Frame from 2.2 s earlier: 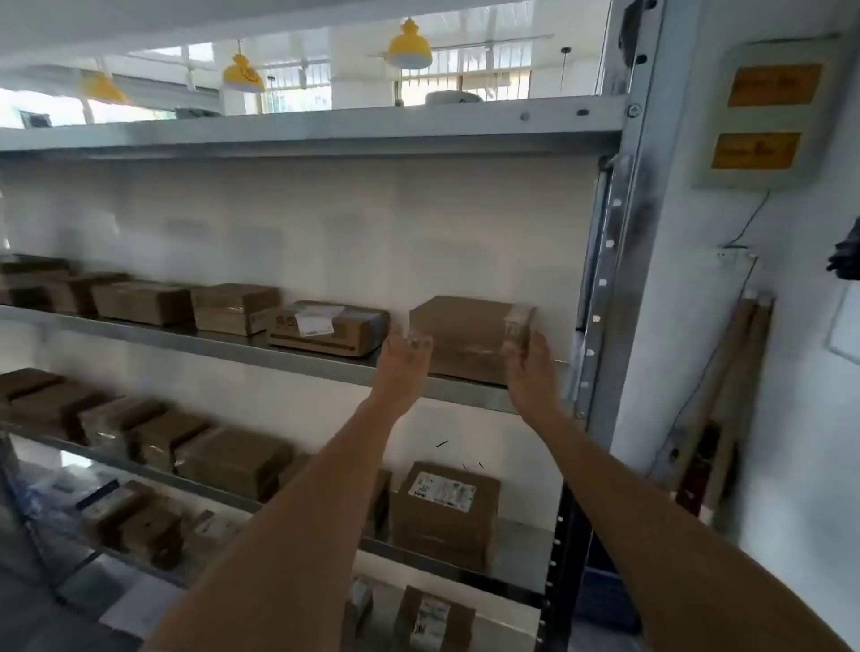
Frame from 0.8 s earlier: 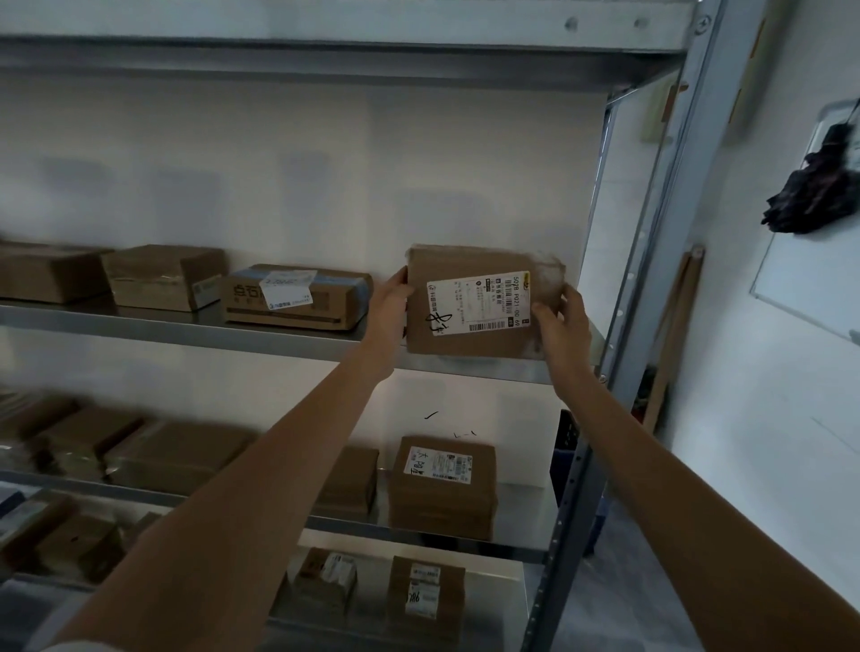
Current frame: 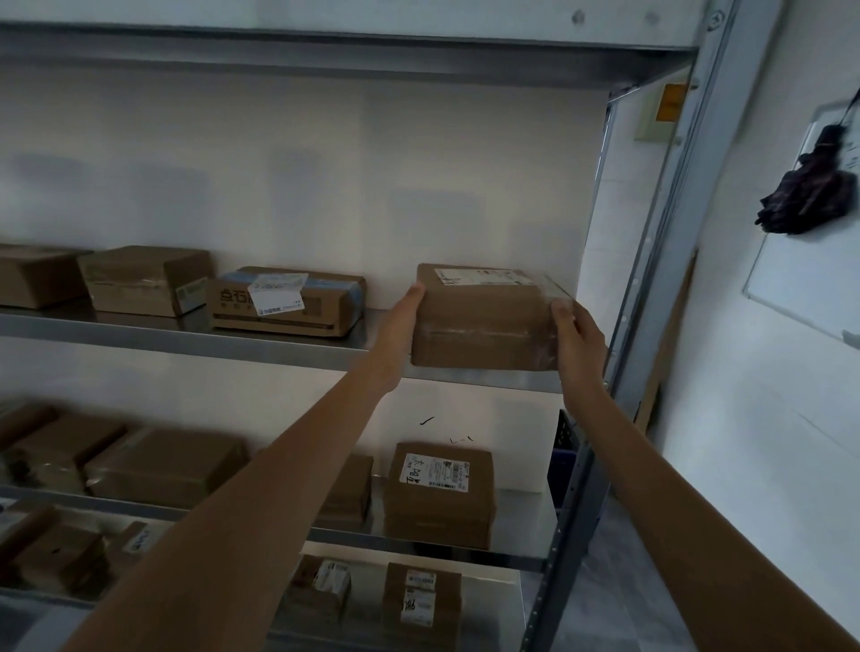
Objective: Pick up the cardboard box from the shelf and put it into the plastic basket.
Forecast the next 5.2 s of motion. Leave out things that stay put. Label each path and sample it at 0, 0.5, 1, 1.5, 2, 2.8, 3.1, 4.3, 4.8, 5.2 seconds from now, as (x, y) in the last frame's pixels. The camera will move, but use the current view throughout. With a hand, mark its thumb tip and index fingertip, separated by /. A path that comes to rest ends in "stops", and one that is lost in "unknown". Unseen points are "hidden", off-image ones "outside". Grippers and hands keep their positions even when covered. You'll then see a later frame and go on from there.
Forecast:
large cardboard box with clear tape: (489, 317) (486, 316) (553, 321) stops
flat cardboard box with blue tape: (286, 301) (286, 301) (286, 301) (288, 295) (294, 273) (323, 308) (340, 311) stops
small cardboard box with handwritten number: (146, 280) (146, 280) (146, 280) (146, 280) (146, 280) (146, 280) (146, 280) (137, 267) (144, 253) (142, 251)
left hand: (423, 282)/(435, 300) (430, 273)/(442, 290) (250, 226)/(263, 217) (210, 273)/(234, 282) (201, 275)/(221, 265) (226, 278)/(245, 288) (154, 264)/(174, 263) (67, 257)/(86, 252) (90, 271)/(99, 266) (88, 272)/(106, 266)
right hand: (563, 299)/(562, 293) (559, 303)/(569, 295) (378, 250)/(393, 217) (334, 289)/(357, 280) (328, 283)/(348, 264) (348, 295)/(365, 292) (310, 280)/(339, 255) (172, 255)/(152, 260) (162, 262)/(178, 256) (136, 261)/(166, 250)

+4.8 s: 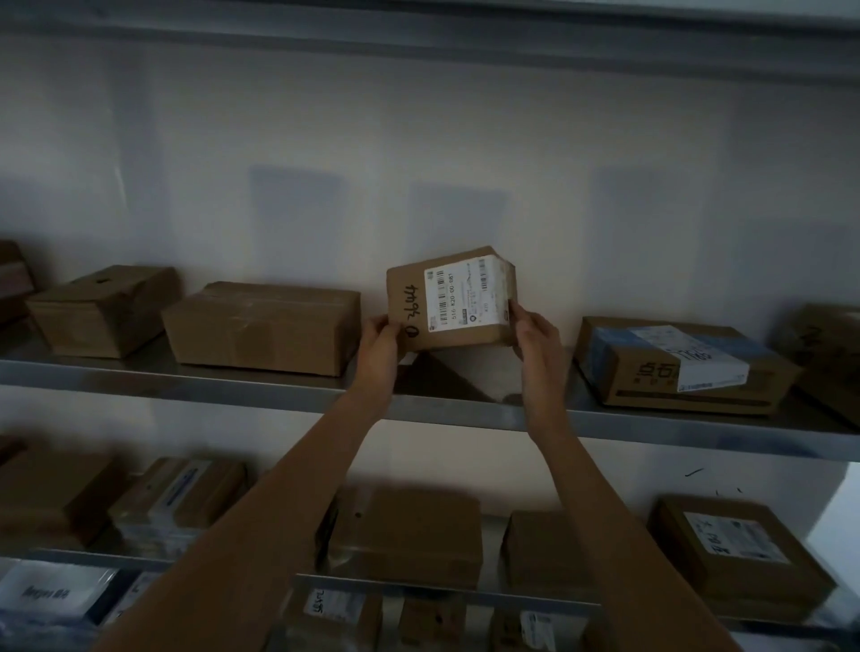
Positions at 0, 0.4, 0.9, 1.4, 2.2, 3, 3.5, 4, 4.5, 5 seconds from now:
small cardboard box with handwritten number: (451, 298) (453, 297) (473, 333) (497, 339) stops
long cardboard box with handwritten note: (263, 327) (263, 327) (263, 327) (263, 327) (262, 303) (259, 301) (255, 240) (223, 251) (239, 266) (329, 324)
left hand: (394, 324)/(395, 315) (391, 326)/(397, 314) (415, 307)/(425, 318) (336, 284)/(336, 259) (150, 301)/(178, 291) (162, 292)/(177, 282) (186, 328)/(197, 298) (101, 238)/(133, 207) (135, 261)/(163, 231) (242, 317)/(265, 276)
right hand: (519, 319)/(514, 306) (508, 322)/(512, 301) (506, 328)/(523, 323) (430, 296)/(467, 261) (334, 295)/(347, 301) (314, 302)/(331, 291) (259, 244)/(310, 236) (265, 242)/(261, 240) (273, 264)/(294, 243) (359, 330)/(386, 309)

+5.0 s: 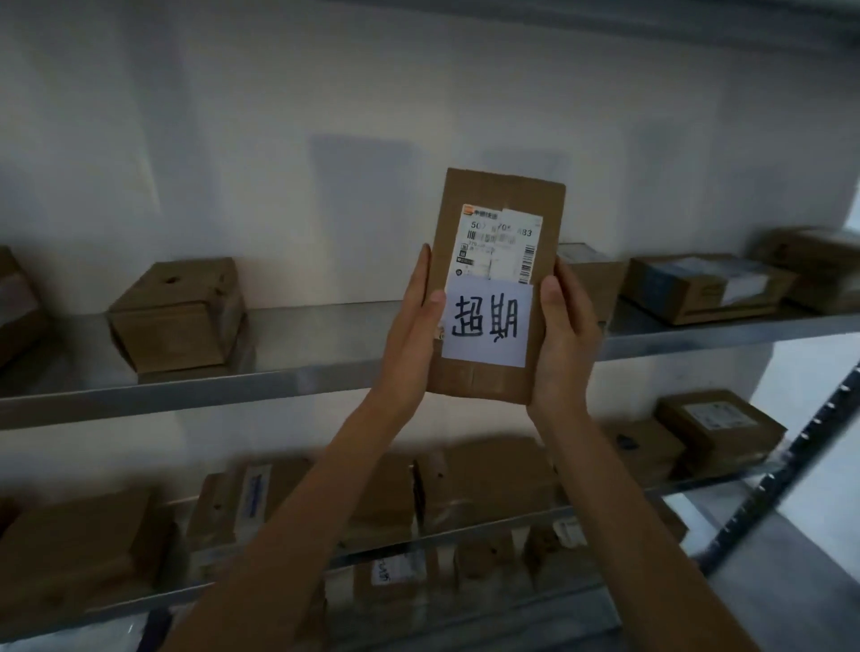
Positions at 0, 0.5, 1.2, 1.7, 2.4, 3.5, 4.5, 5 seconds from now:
long cardboard box with handwritten note: (494, 285) (722, 342) outside outside outside outside outside outside
left hand: (440, 287)/(423, 246) (632, 340)/(645, 311) outside outside outside outside outside outside
right hand: (546, 284)/(550, 263) (820, 366)/(785, 343) outside outside outside outside outside outside

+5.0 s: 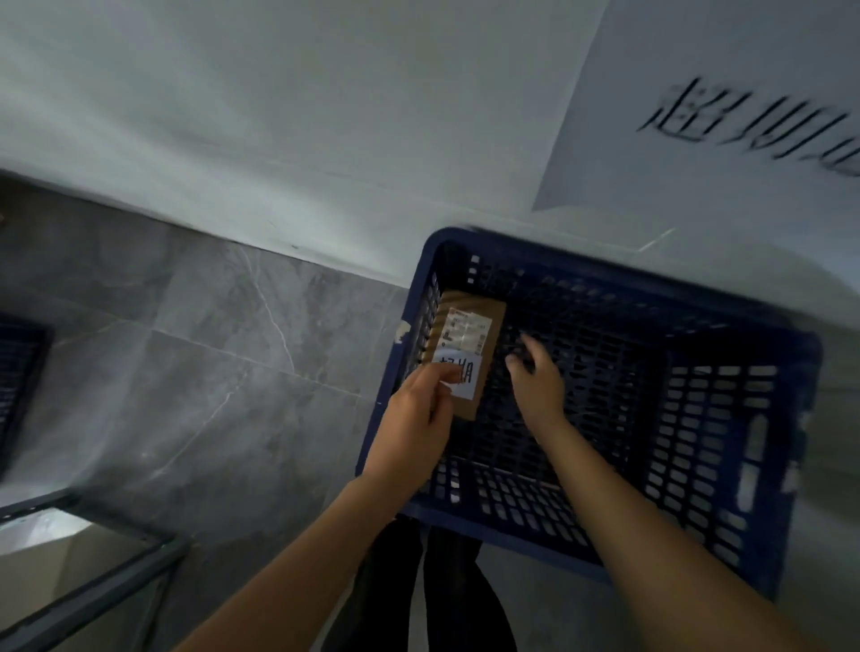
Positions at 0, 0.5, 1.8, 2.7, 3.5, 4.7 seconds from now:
left hand: (444, 388)/(459, 371) outside unknown
right hand: (510, 350)/(524, 332) (79, 162)/outside unknown

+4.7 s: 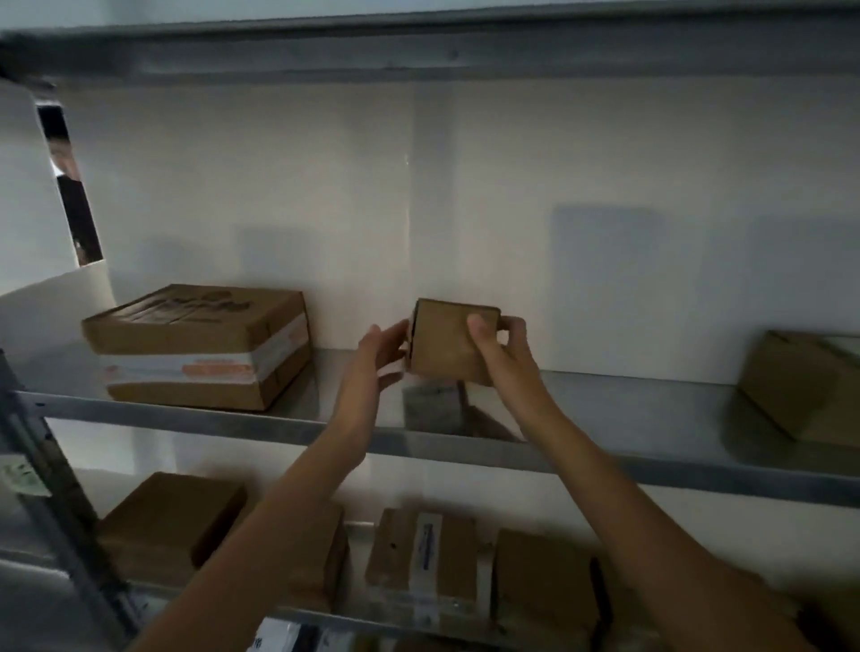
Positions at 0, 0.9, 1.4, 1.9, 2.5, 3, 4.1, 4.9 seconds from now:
small narrow cardboard box: (454, 341) (453, 351) (455, 370) stops
printed cardboard box with white tape and note: (202, 345) (202, 345) (202, 345) (202, 345) (186, 319) (184, 326) (218, 296) (312, 305)
left hand: (375, 327)/(409, 324) (403, 325)/(428, 341) (404, 339)/(432, 372) (91, 298)/(105, 273) (38, 312)/(94, 312) (62, 316)/(100, 292) (103, 295)/(162, 274) (203, 299)/(250, 275)
right hand: (473, 314)/(480, 320) (486, 314)/(463, 343) (499, 337)/(471, 368) (253, 329)/(272, 298) (211, 313)/(231, 319) (194, 317)/(250, 310) (213, 299)/(257, 282) (293, 324)/(338, 308)

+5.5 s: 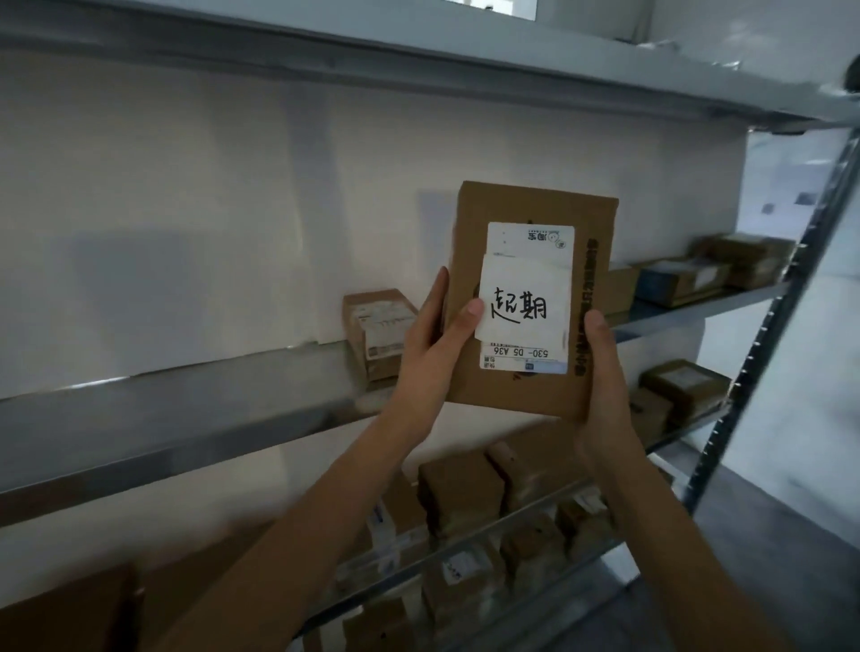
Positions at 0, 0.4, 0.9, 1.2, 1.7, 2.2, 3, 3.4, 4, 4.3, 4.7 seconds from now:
printed cardboard box with white tape and note: (528, 300) (716, 334) (808, 365) outside outside outside outside outside outside outside outside
left hand: (479, 306)/(451, 273) (681, 333)/(654, 306) (774, 347)/(774, 338) (849, 370)/(847, 370) outside outside outside outside outside outside outside
right hand: (583, 315)/(552, 305) (789, 350)/(746, 333) outside/(839, 370) outside outside outside outside outside outside outside outside

